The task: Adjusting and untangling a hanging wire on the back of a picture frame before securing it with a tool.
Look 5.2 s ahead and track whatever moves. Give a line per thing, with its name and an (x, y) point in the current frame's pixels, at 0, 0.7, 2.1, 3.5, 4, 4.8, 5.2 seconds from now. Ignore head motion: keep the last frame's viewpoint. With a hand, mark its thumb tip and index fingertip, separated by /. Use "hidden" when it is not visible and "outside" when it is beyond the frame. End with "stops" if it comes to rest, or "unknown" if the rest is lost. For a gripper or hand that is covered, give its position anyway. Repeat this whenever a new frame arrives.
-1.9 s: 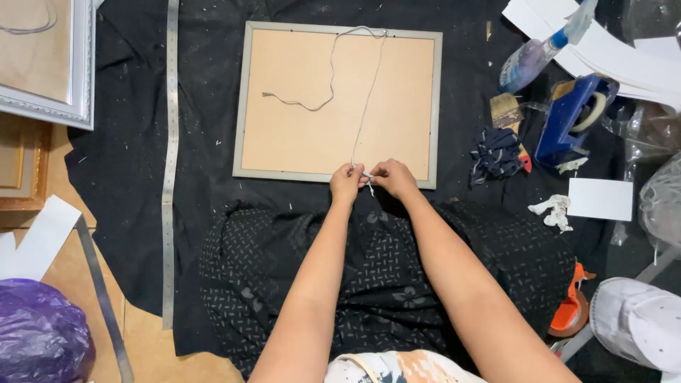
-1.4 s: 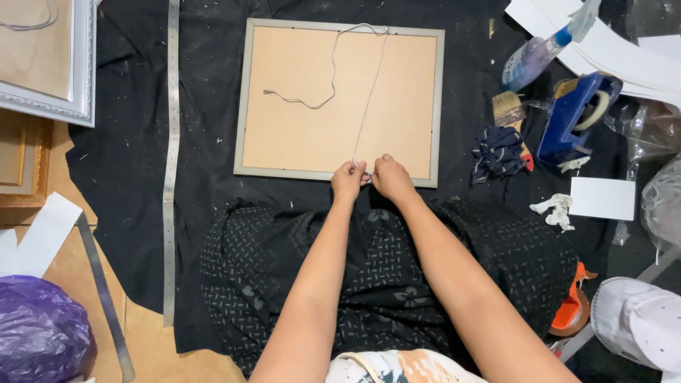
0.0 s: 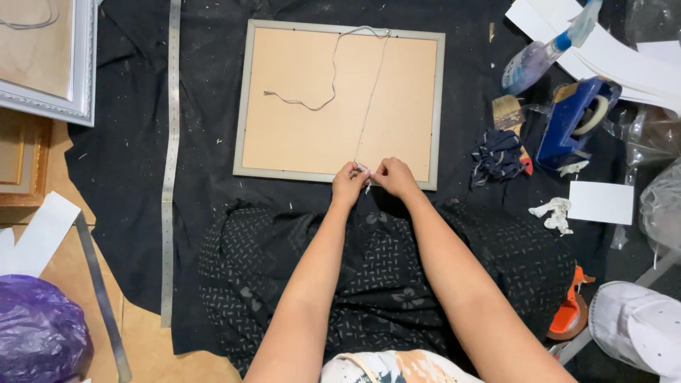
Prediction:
right hand: (373, 177)/(378, 176) (370, 180)/(370, 173) (373, 174)/(377, 181) (369, 178)/(369, 172) (372, 173)/(377, 174) (368, 165)/(379, 175) (370, 161)/(379, 173)

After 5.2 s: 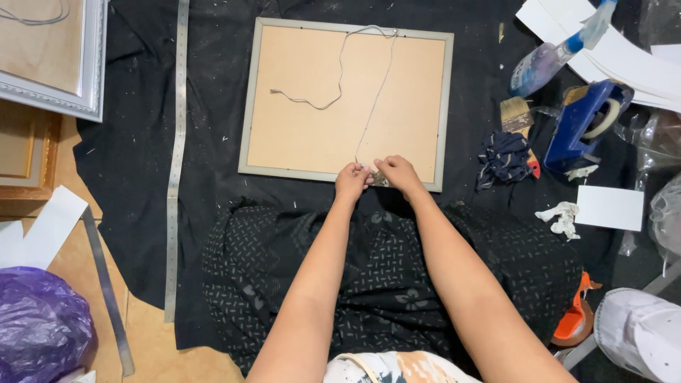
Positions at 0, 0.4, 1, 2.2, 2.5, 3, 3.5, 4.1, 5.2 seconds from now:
right hand: (373, 161)/(381, 173) (369, 163)/(374, 173) (374, 178)/(375, 174) (369, 167)/(379, 177) (374, 164)/(380, 176) (378, 166)/(383, 173) (372, 176)/(370, 171) (374, 176)/(377, 173) (372, 167)/(380, 176)

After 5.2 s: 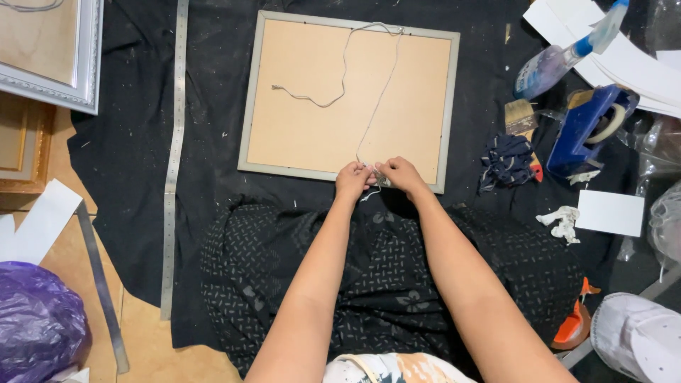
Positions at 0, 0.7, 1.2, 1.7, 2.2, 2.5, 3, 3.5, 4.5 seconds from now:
right hand: (374, 166)/(382, 175) (381, 156)/(382, 163) (376, 165)/(379, 171) (374, 171)/(373, 168) (372, 174)/(372, 165) (374, 169)/(373, 162) (380, 166)/(379, 158) (384, 166)/(385, 167) (392, 169)/(382, 163)

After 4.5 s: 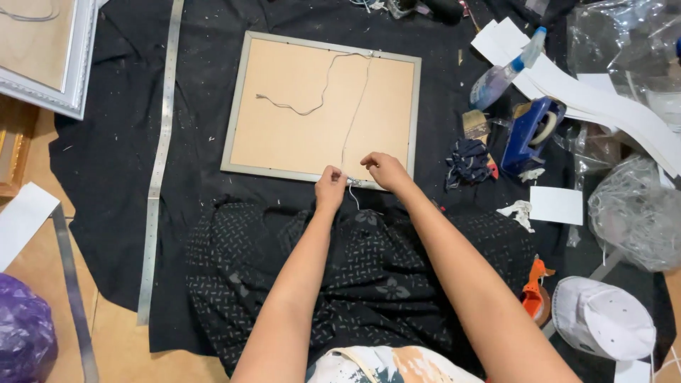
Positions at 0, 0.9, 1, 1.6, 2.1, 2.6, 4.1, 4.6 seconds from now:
right hand: (371, 167)/(362, 163) (361, 176)/(361, 181) (362, 173)/(360, 175) (352, 189)/(356, 190) (355, 180)/(355, 177) (359, 161)/(360, 167) (350, 180)/(348, 176) (352, 177)/(357, 178)

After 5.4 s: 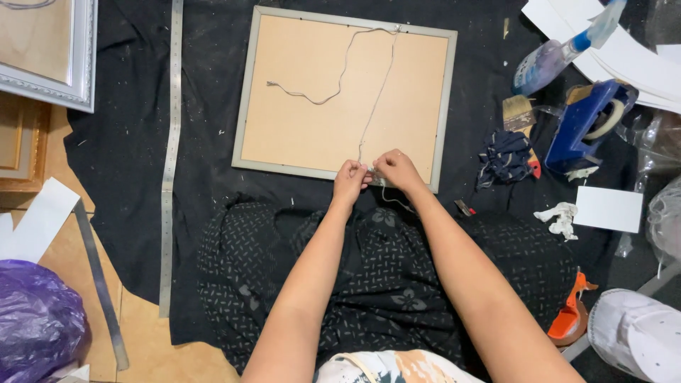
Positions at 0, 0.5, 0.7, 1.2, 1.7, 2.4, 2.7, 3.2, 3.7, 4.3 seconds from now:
right hand: (374, 165)/(375, 169) (411, 123)/(404, 136) (418, 126)/(423, 131) (373, 168)/(372, 166) (370, 180)/(369, 170) (373, 177)/(373, 171) (377, 176)/(378, 170) (372, 172)/(381, 173) (372, 171)/(373, 171) (398, 144)/(398, 153)

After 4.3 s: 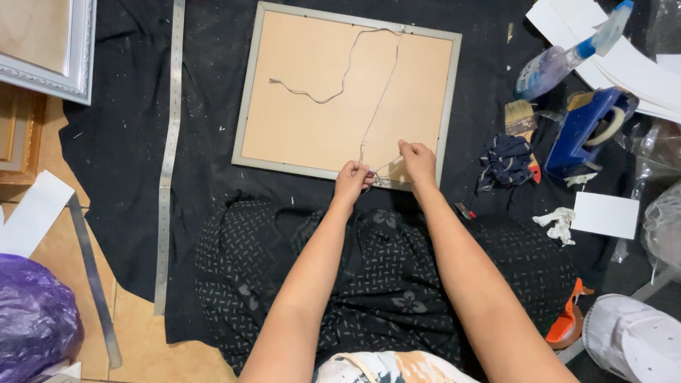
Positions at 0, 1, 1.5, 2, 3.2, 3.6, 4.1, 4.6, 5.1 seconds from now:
right hand: (399, 145)/(398, 154) (381, 164)/(390, 166) (373, 168)/(372, 167) (375, 177)/(373, 170) (382, 170)/(382, 172) (382, 162)/(378, 163) (427, 147)/(435, 135) (390, 153)/(393, 142) (372, 175)/(373, 170)

